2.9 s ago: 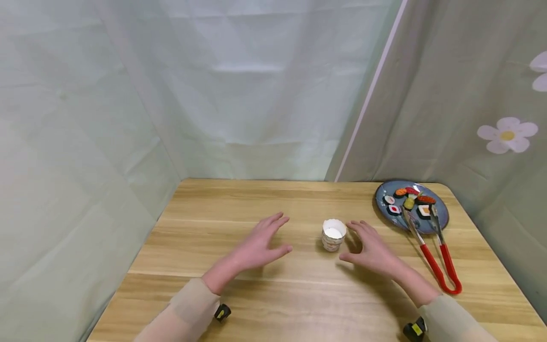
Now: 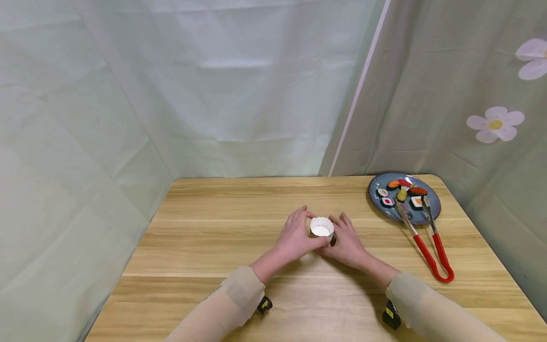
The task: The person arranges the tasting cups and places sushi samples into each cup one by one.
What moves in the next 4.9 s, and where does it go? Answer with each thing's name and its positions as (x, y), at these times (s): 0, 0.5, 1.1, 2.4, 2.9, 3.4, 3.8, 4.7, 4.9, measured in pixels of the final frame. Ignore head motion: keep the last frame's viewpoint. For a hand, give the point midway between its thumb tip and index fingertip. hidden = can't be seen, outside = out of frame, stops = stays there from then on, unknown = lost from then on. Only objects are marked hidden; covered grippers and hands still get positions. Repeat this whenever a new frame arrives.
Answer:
green paper tasting cup: (321, 229) (321, 228) (322, 229) (301, 207) (267, 198) (253, 195) stops
left hand: (313, 229) (314, 228) (314, 228) (292, 207) (258, 197) (243, 194) (242, 193) (241, 193) (238, 192)

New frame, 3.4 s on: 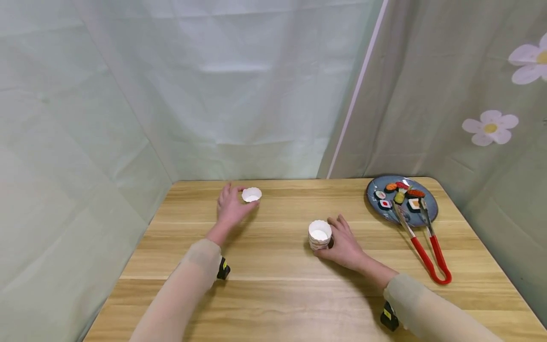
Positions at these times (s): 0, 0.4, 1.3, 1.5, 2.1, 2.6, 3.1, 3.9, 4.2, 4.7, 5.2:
left hand: (241, 196) (241, 195) (239, 195) (236, 194) (239, 190) (272, 199) (291, 220) (311, 232) stops

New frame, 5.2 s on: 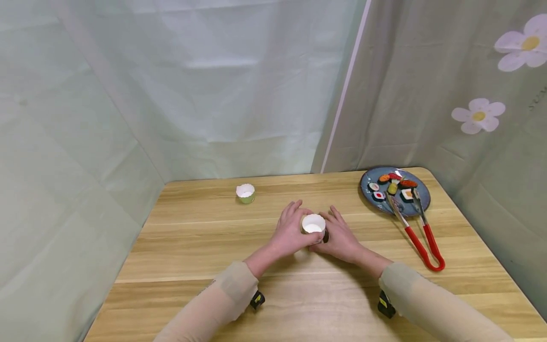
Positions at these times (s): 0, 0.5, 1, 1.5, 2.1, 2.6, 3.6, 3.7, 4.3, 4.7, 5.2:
white patterned paper tasting cup: (314, 225) (313, 226) (314, 223) (309, 210) (276, 185) (271, 187) stops
left hand: (308, 225) (308, 226) (308, 223) (303, 211) (270, 184) (262, 186) (263, 188) (263, 188) (261, 187) (261, 179) (265, 180)

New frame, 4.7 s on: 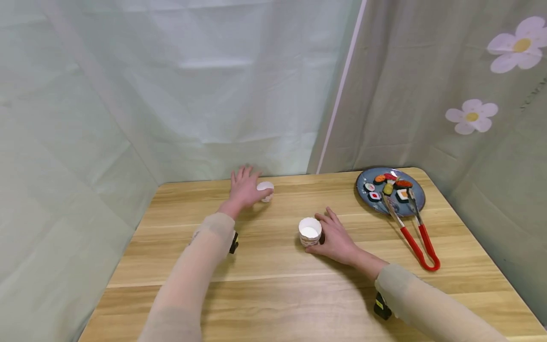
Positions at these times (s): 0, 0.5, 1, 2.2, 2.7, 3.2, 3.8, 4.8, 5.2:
left hand: (257, 181) (261, 181) (266, 189) (294, 223) (297, 227) (301, 229) stops

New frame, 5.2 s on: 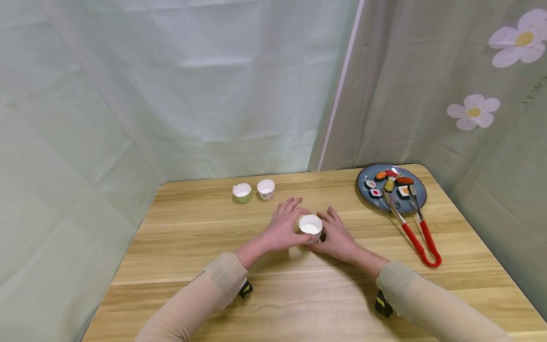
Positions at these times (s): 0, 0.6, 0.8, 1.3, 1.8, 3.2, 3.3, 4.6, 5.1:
white patterned paper tasting cup: (310, 226) (310, 226) (311, 227) (311, 227) (311, 225) (295, 200) (292, 194) (289, 186) (292, 186)
left hand: (303, 227) (303, 228) (303, 227) (304, 227) (304, 226) (288, 199) (284, 194) (281, 184) (284, 184)

